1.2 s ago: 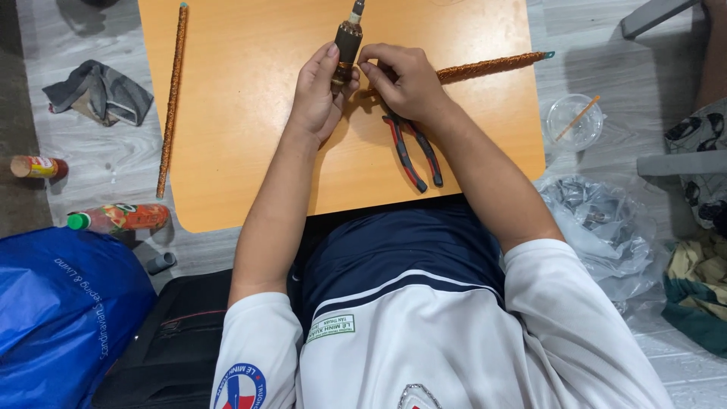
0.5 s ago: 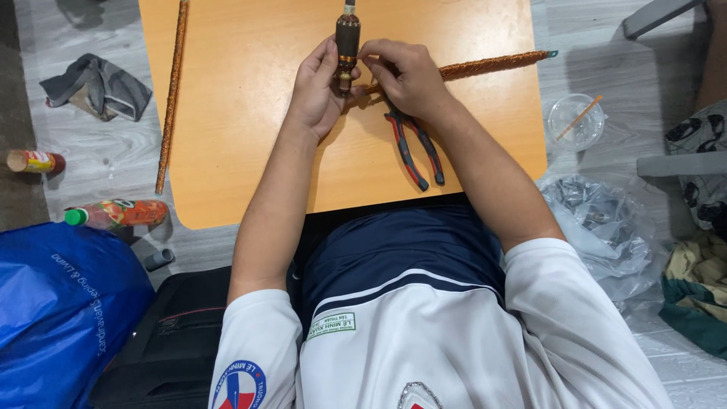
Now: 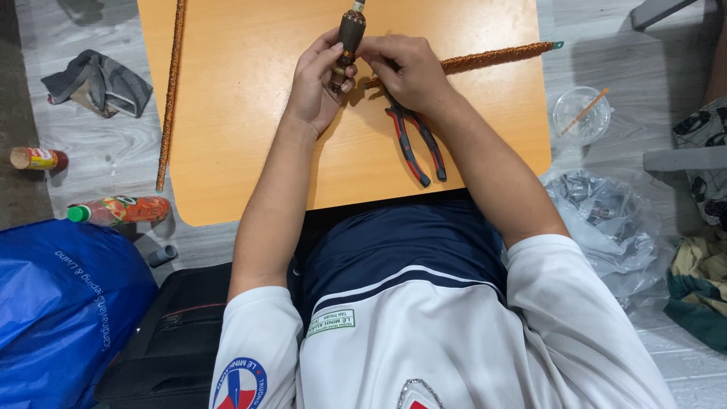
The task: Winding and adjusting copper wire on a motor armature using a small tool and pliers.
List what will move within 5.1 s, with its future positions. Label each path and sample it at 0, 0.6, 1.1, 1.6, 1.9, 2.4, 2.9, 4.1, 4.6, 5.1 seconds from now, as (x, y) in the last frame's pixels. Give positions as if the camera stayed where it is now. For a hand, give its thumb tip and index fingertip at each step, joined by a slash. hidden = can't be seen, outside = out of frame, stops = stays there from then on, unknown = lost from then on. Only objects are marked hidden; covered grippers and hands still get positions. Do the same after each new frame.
motor armature: (350, 39) (348, 40) (348, 40) (352, 33) (348, 30) (338, 27) (321, 29) (331, 30) (335, 30) (342, 34)
stick wound with copper wire: (462, 64) (461, 63) (457, 64) (455, 63) (453, 63) (446, 57) (450, 54) (448, 58) stops
left hand: (343, 48)/(350, 30) (348, 56)/(351, 32) (341, 58)/(352, 32) (344, 40)/(355, 24) (340, 38)/(354, 25) (328, 35)/(342, 21) (317, 29)/(329, 27) (304, 28)/(334, 31) (325, 30)/(338, 28) (325, 29)/(337, 21)
right hand: (366, 55)/(347, 48) (367, 57)/(348, 50) (362, 57)/(346, 49) (362, 55)/(362, 56) (363, 56)/(364, 56) (365, 55)/(363, 55) (375, 45)/(360, 40) (372, 47)/(355, 42) (369, 48)/(353, 43) (368, 50)/(354, 48)

